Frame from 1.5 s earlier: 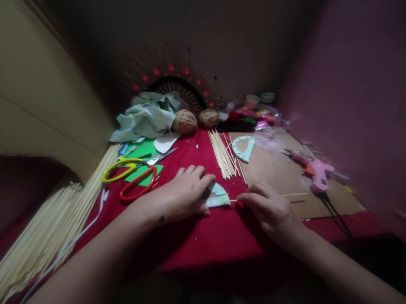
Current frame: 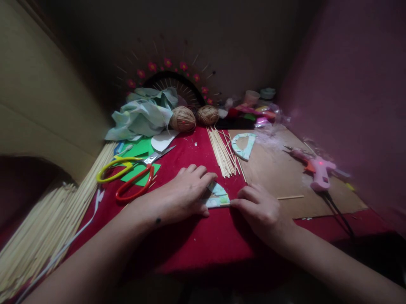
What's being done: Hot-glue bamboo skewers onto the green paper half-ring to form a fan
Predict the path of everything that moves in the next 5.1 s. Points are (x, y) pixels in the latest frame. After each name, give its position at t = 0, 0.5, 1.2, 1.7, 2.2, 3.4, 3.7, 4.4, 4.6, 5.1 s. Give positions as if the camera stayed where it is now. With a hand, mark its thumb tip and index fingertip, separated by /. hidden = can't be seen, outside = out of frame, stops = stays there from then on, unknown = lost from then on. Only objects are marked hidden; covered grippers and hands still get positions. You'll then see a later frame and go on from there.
bamboo skewer: (279, 198) (277, 197) (280, 198) (281, 198) (282, 197) (242, 202) (250, 201) stops
left hand: (209, 210)/(217, 182) (209, 209)/(220, 180) (218, 215)/(222, 181) (224, 205)/(220, 183) (223, 202)/(218, 183) (197, 176)/(195, 177) (196, 179)/(193, 180) (194, 178)/(191, 178) (194, 178)/(190, 178) (207, 162)/(205, 155)
right hand: (238, 201)/(231, 208) (238, 201)/(230, 209) (238, 201)/(234, 210) (235, 201)/(236, 211) (235, 202)/(235, 210) (245, 190)/(243, 196) (252, 177)/(248, 184) (226, 157)/(228, 157) (231, 157)/(230, 159) (239, 160)/(239, 169)

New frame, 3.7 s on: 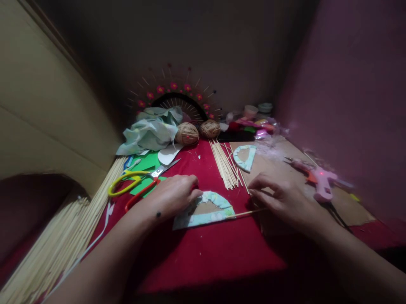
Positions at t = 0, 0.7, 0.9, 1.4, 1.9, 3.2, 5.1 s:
bamboo skewer: hidden hidden hidden (217, 146) (200, 155) (162, 165) (159, 151)
left hand: (200, 191)/(197, 193) (199, 190)/(196, 191) (199, 191)/(195, 191) (211, 176)/(208, 168) (218, 176)/(211, 162) (199, 162)/(215, 171) (184, 150)/(195, 160)
right hand: (254, 190)/(251, 196) (229, 169)/(230, 170) (233, 169)/(233, 171) (241, 173)/(242, 181) (231, 175)/(231, 181) (229, 172)/(229, 145) unknown

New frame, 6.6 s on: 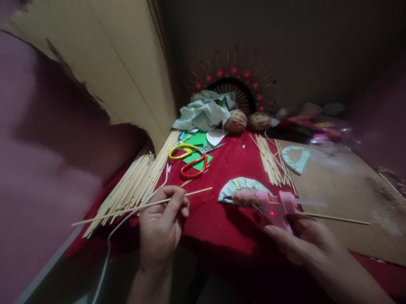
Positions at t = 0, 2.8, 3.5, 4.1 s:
bamboo skewer: (142, 207) (194, 188) stops
left hand: (184, 192)/(184, 195) (213, 194)/(216, 191) stops
right hand: (266, 226)/(268, 237) (265, 223)/(259, 217) unknown

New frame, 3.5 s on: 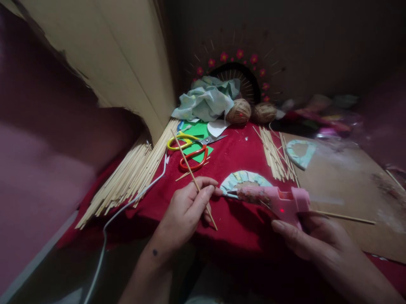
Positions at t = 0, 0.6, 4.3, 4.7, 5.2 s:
bamboo skewer: (194, 180) (192, 181) (177, 177) (181, 186) (209, 193)
pink hot glue gun: (275, 203) (273, 203) hidden outside (405, 203)
left hand: (215, 187)/(218, 186) (212, 188)/(216, 187) (209, 187)/(209, 185) (222, 193)/(225, 198) (241, 196)/(246, 210)

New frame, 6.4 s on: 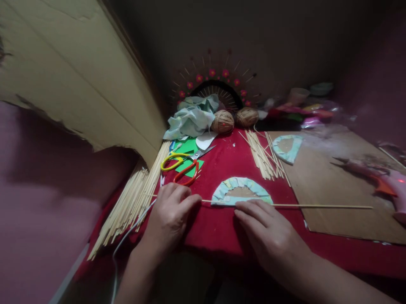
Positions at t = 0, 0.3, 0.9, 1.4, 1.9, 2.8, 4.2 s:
right hand: (250, 221)/(234, 214) (247, 221)/(233, 214) (248, 228)/(228, 218) (241, 232)/(223, 217) (237, 228)/(225, 208) (232, 221)/(224, 208) (228, 217)/(223, 203)

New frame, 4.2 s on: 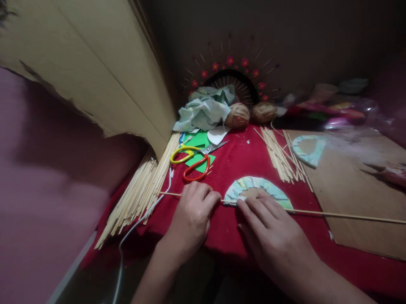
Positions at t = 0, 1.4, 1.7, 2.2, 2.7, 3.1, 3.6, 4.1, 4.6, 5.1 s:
bamboo skewer: (195, 198) (194, 196) (194, 197) (193, 197) (193, 197) (193, 198) (194, 199) (200, 199) (196, 197) (203, 192)
left hand: (213, 201)/(220, 203) (210, 200)/(219, 202) (209, 199)/(219, 203) (210, 199)/(218, 204) (210, 200)/(220, 205) (211, 202)/(218, 207) (207, 206)/(217, 201) (215, 215)/(225, 209) (217, 200)/(222, 201) (222, 196)/(225, 197)
right hand: (244, 219)/(238, 202) (247, 219)/(239, 204) (248, 220)/(238, 204) (242, 219)/(233, 204) (239, 218)/(232, 205) (238, 219)/(233, 206) (281, 247)/(266, 242) (287, 258)/(265, 251) (288, 259)/(266, 249) (288, 257)/(265, 245)

